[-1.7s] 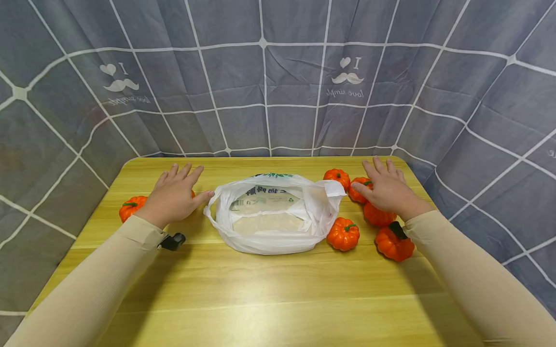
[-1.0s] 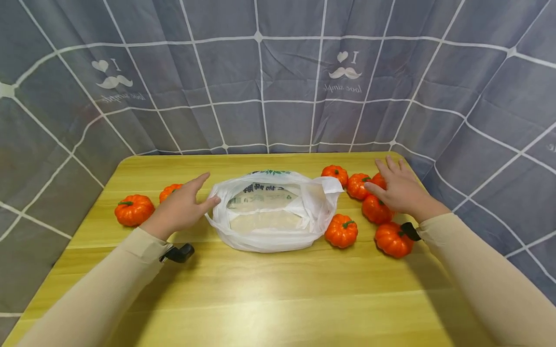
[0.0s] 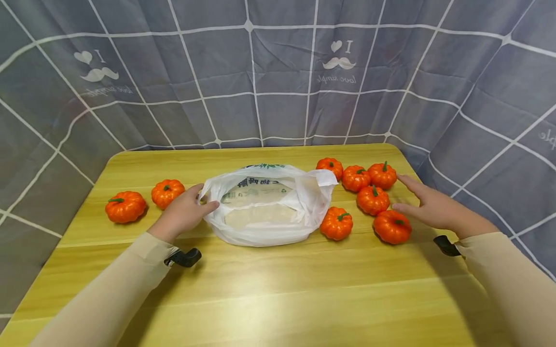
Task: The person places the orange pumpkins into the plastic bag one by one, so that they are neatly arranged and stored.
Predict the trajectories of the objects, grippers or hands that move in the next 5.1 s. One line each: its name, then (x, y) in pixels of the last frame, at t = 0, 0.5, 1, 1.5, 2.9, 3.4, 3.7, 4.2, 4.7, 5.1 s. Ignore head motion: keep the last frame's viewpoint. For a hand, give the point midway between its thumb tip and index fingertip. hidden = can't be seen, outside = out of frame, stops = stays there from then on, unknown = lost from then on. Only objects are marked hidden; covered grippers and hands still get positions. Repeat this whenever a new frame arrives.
small orange pumpkin: (392, 227) (392, 227) (391, 228) (396, 212) (234, 191) stops
right hand: (392, 191) (393, 225) (389, 230) (392, 213) (234, 190) (236, 191) (233, 191) (241, 182) (285, 160) (323, 165)

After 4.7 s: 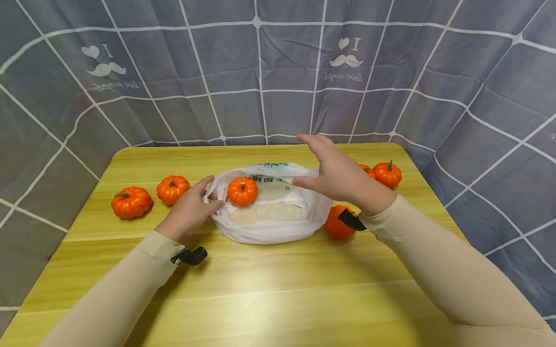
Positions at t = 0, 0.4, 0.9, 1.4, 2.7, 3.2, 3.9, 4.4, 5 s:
small orange pumpkin: (340, 223) (340, 223) (340, 223) (340, 223) (343, 220) (348, 210) (362, 174) (329, 158) (264, 177)
right hand: (292, 158) (329, 164) (345, 185) (341, 208) (340, 221) (347, 210) (359, 176) (327, 161) (263, 177)

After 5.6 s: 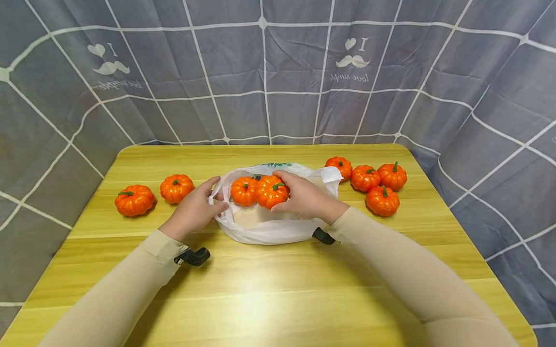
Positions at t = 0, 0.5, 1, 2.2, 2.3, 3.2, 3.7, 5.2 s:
right hand: (268, 190) (272, 190) (274, 191) (278, 188) (276, 188) (279, 184) (357, 160) (379, 198)

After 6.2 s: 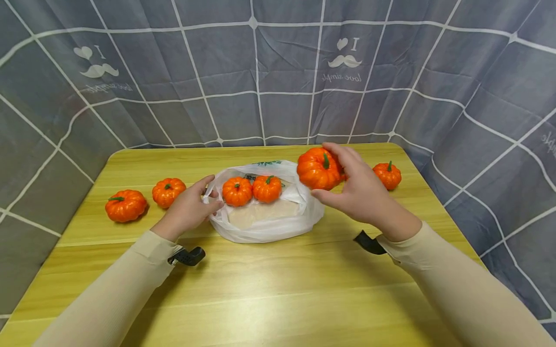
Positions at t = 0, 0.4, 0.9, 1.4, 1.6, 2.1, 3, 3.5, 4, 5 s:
small orange pumpkin: (320, 169) (271, 181) (277, 183) (293, 182) (295, 182) stops
right hand: (315, 168) (267, 177) (272, 181) (287, 179) (290, 180) (292, 184) (291, 182) (298, 182) (299, 182) (303, 168)

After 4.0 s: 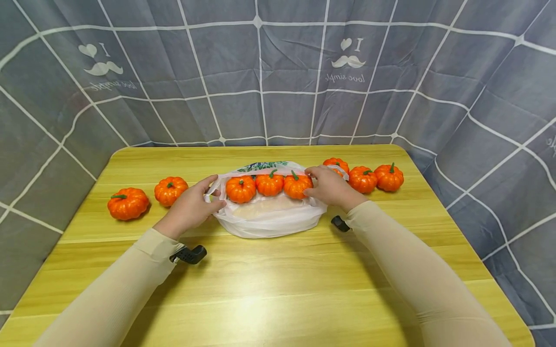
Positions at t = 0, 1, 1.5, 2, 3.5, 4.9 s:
right hand: (302, 182) (306, 168) (357, 146) (380, 154) (384, 174) (390, 167)

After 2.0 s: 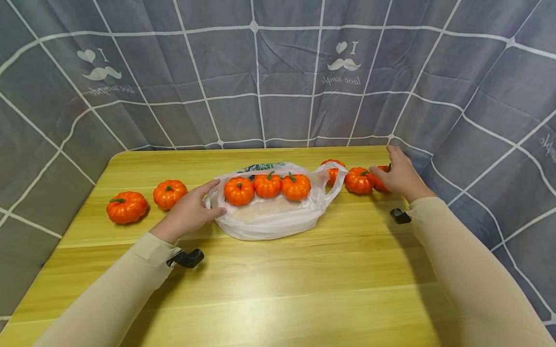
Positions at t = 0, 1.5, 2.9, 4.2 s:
small orange pumpkin: (381, 178) (384, 177) (388, 173) (262, 179)
right hand: (377, 154) (381, 174) (387, 167) (255, 178)

